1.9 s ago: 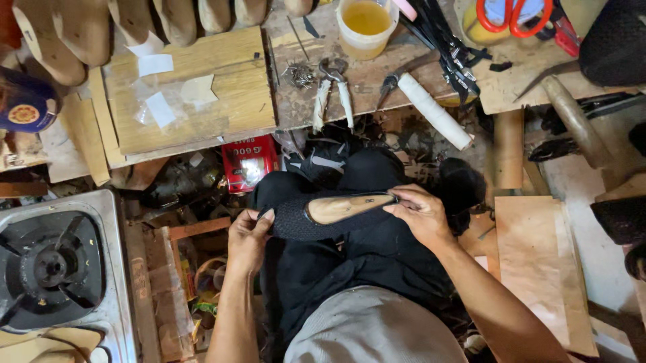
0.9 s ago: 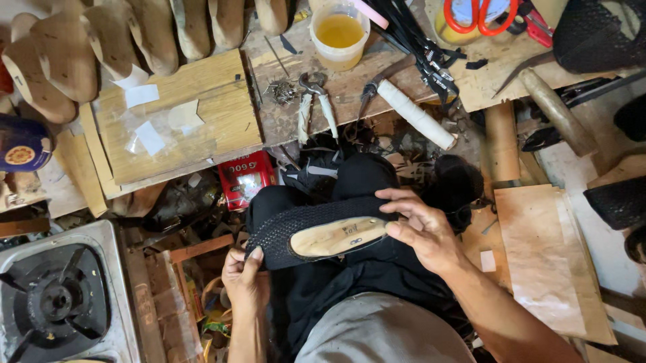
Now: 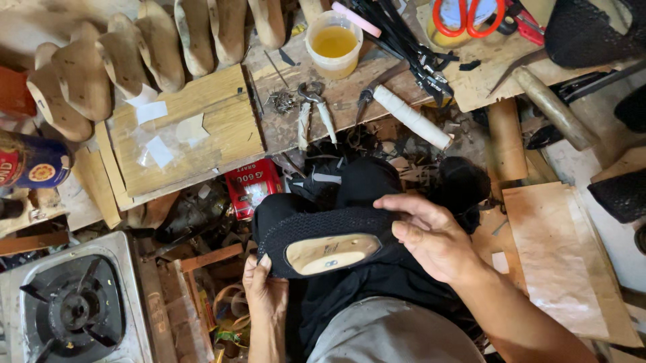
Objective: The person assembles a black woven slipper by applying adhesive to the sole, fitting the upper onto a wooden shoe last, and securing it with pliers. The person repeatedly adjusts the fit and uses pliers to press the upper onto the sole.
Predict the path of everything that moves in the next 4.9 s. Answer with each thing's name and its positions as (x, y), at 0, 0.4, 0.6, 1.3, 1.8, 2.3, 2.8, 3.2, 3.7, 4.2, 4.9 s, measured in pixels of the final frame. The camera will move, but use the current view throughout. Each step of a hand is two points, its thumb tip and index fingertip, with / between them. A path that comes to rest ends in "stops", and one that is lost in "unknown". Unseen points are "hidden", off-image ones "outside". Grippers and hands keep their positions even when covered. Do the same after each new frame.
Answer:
black woven slipper on wooden last: (325, 245) (329, 241) (332, 240) (333, 229) (338, 230) (340, 227) (345, 221) (337, 225) (335, 227) (338, 248) (330, 244)
left hand: (265, 260)/(260, 264) (268, 257)/(263, 262) (270, 254)/(267, 262) (267, 251)/(263, 260) (271, 248)/(267, 253) (267, 248)/(270, 245) (269, 244)/(274, 243) (264, 248)/(268, 244) (263, 248)/(268, 245) (268, 246)/(273, 240) (256, 246)/(258, 246)
right hand: (399, 230)/(390, 213) (402, 216)/(395, 206) (402, 216)/(396, 205) (411, 199)/(405, 181) (412, 214)/(401, 188) (414, 213)/(413, 192) (422, 205)/(419, 181) (417, 204)/(410, 186) (408, 219)/(401, 185) (386, 236)/(381, 224) (372, 246)/(378, 216)

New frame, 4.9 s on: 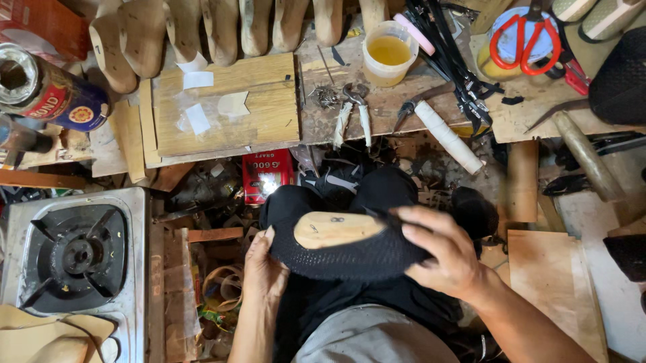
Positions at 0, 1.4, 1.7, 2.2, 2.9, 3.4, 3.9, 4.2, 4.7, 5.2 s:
black woven slipper on wooden last: (345, 245) (370, 279) (370, 251) (373, 267) (375, 268) (380, 270) (380, 273) (383, 273) (379, 276) (399, 272)
left hand: (268, 233)/(270, 233) (322, 255)/(327, 254) (339, 274)/(347, 271) (367, 274)/(378, 217) (375, 267)/(387, 225) (382, 272)/(391, 228) (382, 270)/(390, 227) (386, 273)/(396, 231) (385, 272)/(395, 230) (400, 284)/(400, 219)
right hand: (389, 254)/(406, 225) (392, 316)/(390, 261) (392, 281)/(387, 223) (372, 259)/(370, 217) (393, 244)/(390, 225) (404, 247)/(394, 236) (405, 250)/(393, 238) (408, 248)/(398, 239) (399, 250)/(396, 238) (417, 252)/(417, 240)

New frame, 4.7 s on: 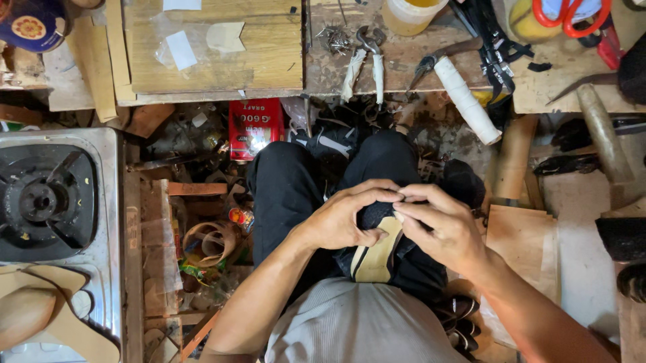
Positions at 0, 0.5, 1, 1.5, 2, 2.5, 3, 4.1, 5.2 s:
black woven slipper on wooden last: (376, 242) (398, 239) (405, 240) (336, 185) (357, 193) (349, 196) (343, 205) (344, 195) (332, 194)
left hand: (382, 238)/(399, 196) (399, 251)/(407, 185) (404, 261)/(401, 194) (380, 215)/(405, 166) (357, 224)/(346, 186) (298, 184)/(289, 183) (282, 200)/(277, 205) (358, 211)/(365, 195) (393, 214)/(409, 211)
right hand: (400, 217)/(399, 204) (418, 221)/(418, 208) (420, 241)/(430, 221) (409, 198)/(416, 192) (404, 213)/(411, 197) (405, 215)/(410, 198) (405, 218)/(408, 201) (406, 216)/(410, 201) (413, 215)/(416, 199)

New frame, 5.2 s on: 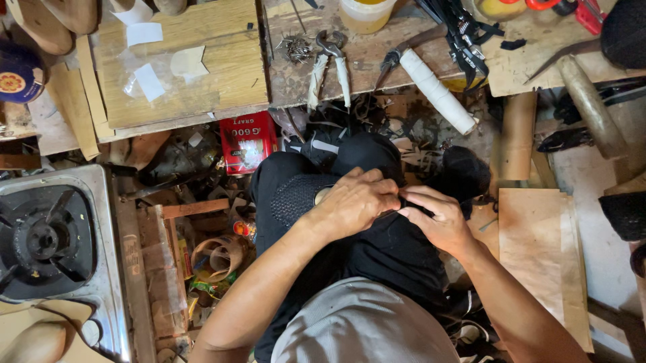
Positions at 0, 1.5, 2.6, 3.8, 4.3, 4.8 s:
black woven slipper on wooden last: (318, 200) (313, 203) (337, 202) (337, 205) (341, 203) (343, 207)
left hand: (380, 214)/(395, 208) (391, 212)/(388, 200) (285, 197)/(279, 198) (274, 200)/(270, 211) (275, 202)/(274, 208) (280, 208)/(279, 213)
right hand: (404, 211)/(405, 194) (399, 211)/(400, 194) (398, 206)/(399, 190) (404, 208)/(403, 194) (411, 204)/(409, 188) (414, 201)/(417, 178)

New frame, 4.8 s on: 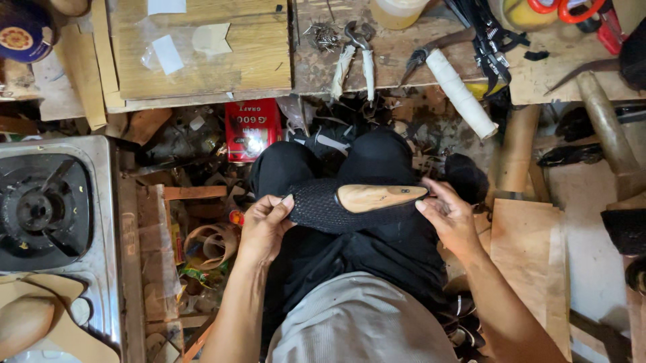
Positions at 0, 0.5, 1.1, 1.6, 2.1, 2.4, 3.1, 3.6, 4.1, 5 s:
black woven slipper on wooden last: (351, 204) (360, 203) (409, 188) (349, 212) (339, 207) (336, 207) (340, 211) (341, 211) (348, 217) (365, 239)
pliers with white-wrapped handles: (355, 58) (355, 58) (355, 58) (355, 58) (355, 58) (355, 58) (355, 60) (461, 46) (484, 146) (403, 213)
left hand: (288, 200)/(287, 204) (311, 214)/(310, 220) (357, 219)/(340, 182) (345, 175)/(349, 160) (327, 161)/(333, 152) (322, 164)/(326, 153) (332, 175)/(335, 163) (333, 175)/(335, 163) (344, 184)/(340, 162) (370, 210)/(362, 179)
right hand: (422, 203)/(426, 180) (341, 235)/(348, 218) (406, 196)/(423, 175) (351, 186)/(348, 169) (338, 168)/(339, 155) (366, 111)/(372, 96) (353, 52)/(366, 1) (449, 65)/(473, 36) (460, 153)/(474, 84) (393, 218)/(402, 222)

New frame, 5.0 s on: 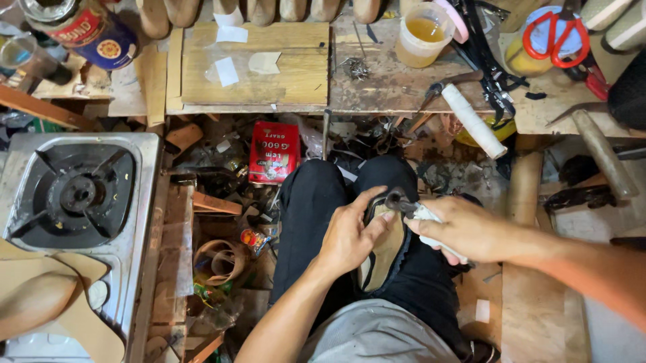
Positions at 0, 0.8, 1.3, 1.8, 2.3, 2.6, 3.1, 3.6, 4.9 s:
black woven slipper on wooden last: (384, 245) (381, 249) (372, 252) (373, 252) (364, 250) (357, 246) (348, 217) (335, 178) (329, 193)
pliers with white-wrapped handles: (422, 219) (411, 232) (406, 239) (392, 229) (400, 253) (403, 263) (409, 280) (415, 298) hidden
left hand: (390, 216)/(384, 190) (383, 228)/(388, 192) (375, 207)/(375, 200) (368, 234)/(368, 194) (355, 229)/(353, 192) (345, 222)/(340, 187) (302, 194)/(291, 151) (291, 187)/(305, 167) (305, 193)/(315, 179)
right hand: (411, 226)/(419, 232) (407, 241)/(426, 258) (401, 248)/(414, 261) (390, 236)/(402, 240) (393, 259)/(403, 267) (408, 255)/(408, 249) (401, 220)/(370, 219) (378, 220)/(385, 185) (359, 239)/(381, 221)

